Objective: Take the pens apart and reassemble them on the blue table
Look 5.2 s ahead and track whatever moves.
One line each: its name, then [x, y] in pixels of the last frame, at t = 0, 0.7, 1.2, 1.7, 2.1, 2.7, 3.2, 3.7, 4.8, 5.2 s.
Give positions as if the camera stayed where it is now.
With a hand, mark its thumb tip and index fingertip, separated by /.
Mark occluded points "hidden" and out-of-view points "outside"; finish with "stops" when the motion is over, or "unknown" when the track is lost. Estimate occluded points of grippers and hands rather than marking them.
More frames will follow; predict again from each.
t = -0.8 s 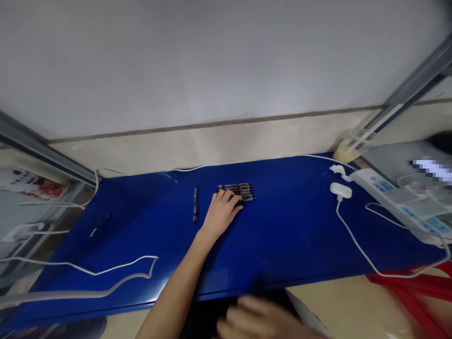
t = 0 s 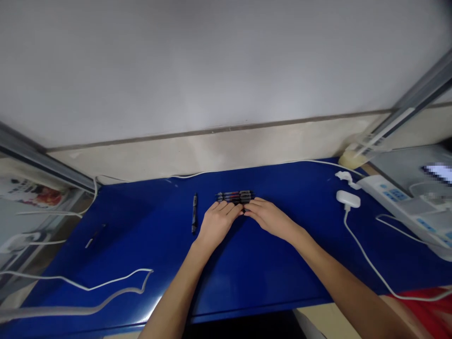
black gel pen: [241, 211] [241, 206] [241, 204] [236, 201] [237, 197] [242, 208] [226, 200] stops
translucent pen barrel with black clip: hidden [254, 205] [257, 202] [275, 188] [269, 193] [266, 193] hidden hidden hidden hidden
thin pen ink refill: hidden hidden hidden [247, 196] [245, 192] [249, 207] [244, 202] [247, 201] [242, 200] [243, 201]
left hand: [240, 212]/[241, 208] [239, 210]/[239, 207] [239, 210]/[240, 209] [232, 204]/[232, 205] [231, 203]/[232, 202] [242, 211]/[240, 210] [227, 199]/[224, 210] [231, 202]/[227, 214] [225, 199]/[222, 212] [226, 200]/[223, 213]
right hand: [245, 213]/[240, 213] [248, 207]/[243, 200] [250, 205]/[244, 194] [269, 191]/[264, 182] [265, 193]/[265, 194] [251, 203]/[253, 213] [257, 197]/[256, 204] [258, 195]/[260, 211] [255, 200]/[255, 203] [255, 199]/[257, 202]

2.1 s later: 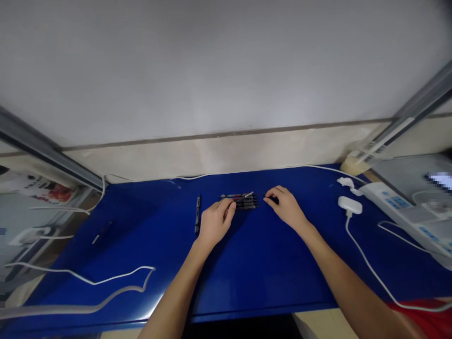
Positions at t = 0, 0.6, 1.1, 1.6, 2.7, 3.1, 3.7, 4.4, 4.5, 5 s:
black gel pen: [239, 200] [243, 210] [229, 202] stops
thin pen ink refill: [247, 195] [250, 209] [246, 204] [249, 203] [244, 202] [245, 203] stops
left hand: [233, 205]/[234, 204] [243, 213]/[242, 212] [229, 201]/[226, 212] [233, 204]/[229, 216] [228, 201]/[224, 214] stops
right hand: [266, 196]/[266, 197] [252, 205]/[254, 216] [259, 200]/[257, 206] [260, 198]/[261, 214] [257, 203]/[257, 205] [257, 202]/[258, 205] [257, 202]/[259, 210] [258, 202]/[258, 208] [257, 203]/[257, 207] [258, 202]/[260, 213]

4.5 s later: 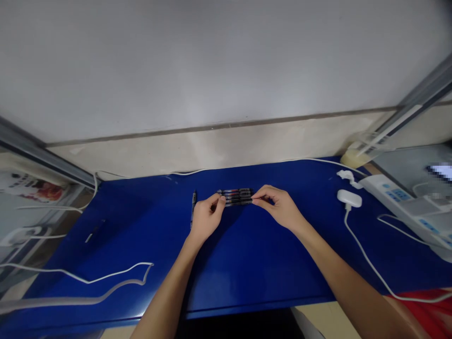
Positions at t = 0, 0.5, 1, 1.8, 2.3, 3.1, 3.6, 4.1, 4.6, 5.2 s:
black gel pen: [224, 199] [224, 199] [225, 200] [225, 200] [225, 200] [238, 211] [236, 205] [234, 203] [237, 207] [242, 209]
translucent pen barrel with black clip: [265, 191] [265, 191] [265, 191] [265, 191] [265, 191] [265, 191] [267, 192] [264, 191] [252, 203] hidden
thin pen ink refill: [241, 200] [244, 201] [242, 201] [243, 201] [243, 201] [245, 209] [245, 203] [245, 200] hidden hidden
left hand: [224, 198]/[221, 211] [224, 198]/[221, 211] [226, 199]/[222, 213] [226, 198]/[222, 212] [225, 198]/[222, 211] [242, 212]/[234, 214] [237, 206]/[231, 212] [235, 205]/[230, 210] [240, 210]/[235, 210] [245, 217]/[243, 207]
right hand: [254, 199]/[253, 202] [255, 197]/[257, 209] [255, 197]/[256, 203] [255, 197]/[257, 206] [255, 197]/[258, 209] [247, 206]/[251, 214] [264, 193]/[266, 189] [262, 195]/[259, 191] [249, 206]/[246, 204] [249, 203]/[255, 213]

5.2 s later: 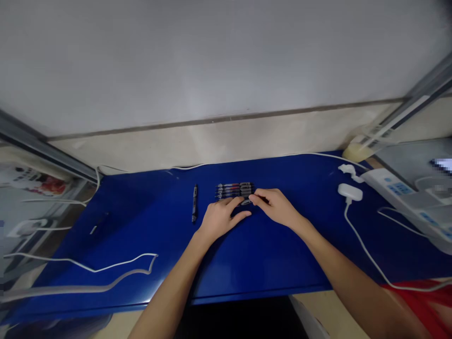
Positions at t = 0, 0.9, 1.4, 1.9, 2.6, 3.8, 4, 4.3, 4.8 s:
black gel pen: [244, 202] [244, 202] [246, 200] [233, 196] [258, 200] [264, 204] stops
left hand: [247, 210]/[244, 200] [246, 209]/[246, 200] [247, 209]/[248, 198] [230, 194]/[231, 191] [254, 210]/[256, 212] [236, 194]/[260, 214] stops
right hand: [251, 197]/[256, 206] [248, 200]/[255, 210] [248, 197]/[262, 210] [241, 206]/[247, 205] [271, 175]/[263, 184] [278, 179]/[282, 194] stops

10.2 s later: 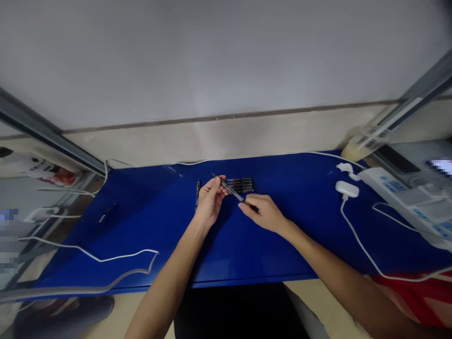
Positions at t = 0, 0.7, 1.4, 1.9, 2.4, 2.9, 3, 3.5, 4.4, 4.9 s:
black gel pen: [233, 192] [228, 191] hidden hidden hidden [181, 194] stops
black gel pen: [239, 192] [239, 192] [239, 192] [234, 191] [235, 194] [242, 192] [246, 192] [246, 198] [249, 196] [247, 195]
left hand: [221, 177]/[226, 178] [217, 175]/[224, 180] [205, 180]/[203, 185] [206, 182]/[202, 177] [198, 183]/[196, 174] [230, 189]/[228, 180] [241, 195]/[241, 188] [242, 198]/[240, 198] stops
right hand: [242, 204]/[251, 214] [236, 207]/[244, 219] [246, 194]/[248, 200] [248, 195]/[247, 193] [247, 198]/[243, 195] [247, 196]/[244, 196] [248, 195]/[243, 194] [246, 199]/[241, 201] [250, 191]/[246, 189] [249, 193]/[243, 187]

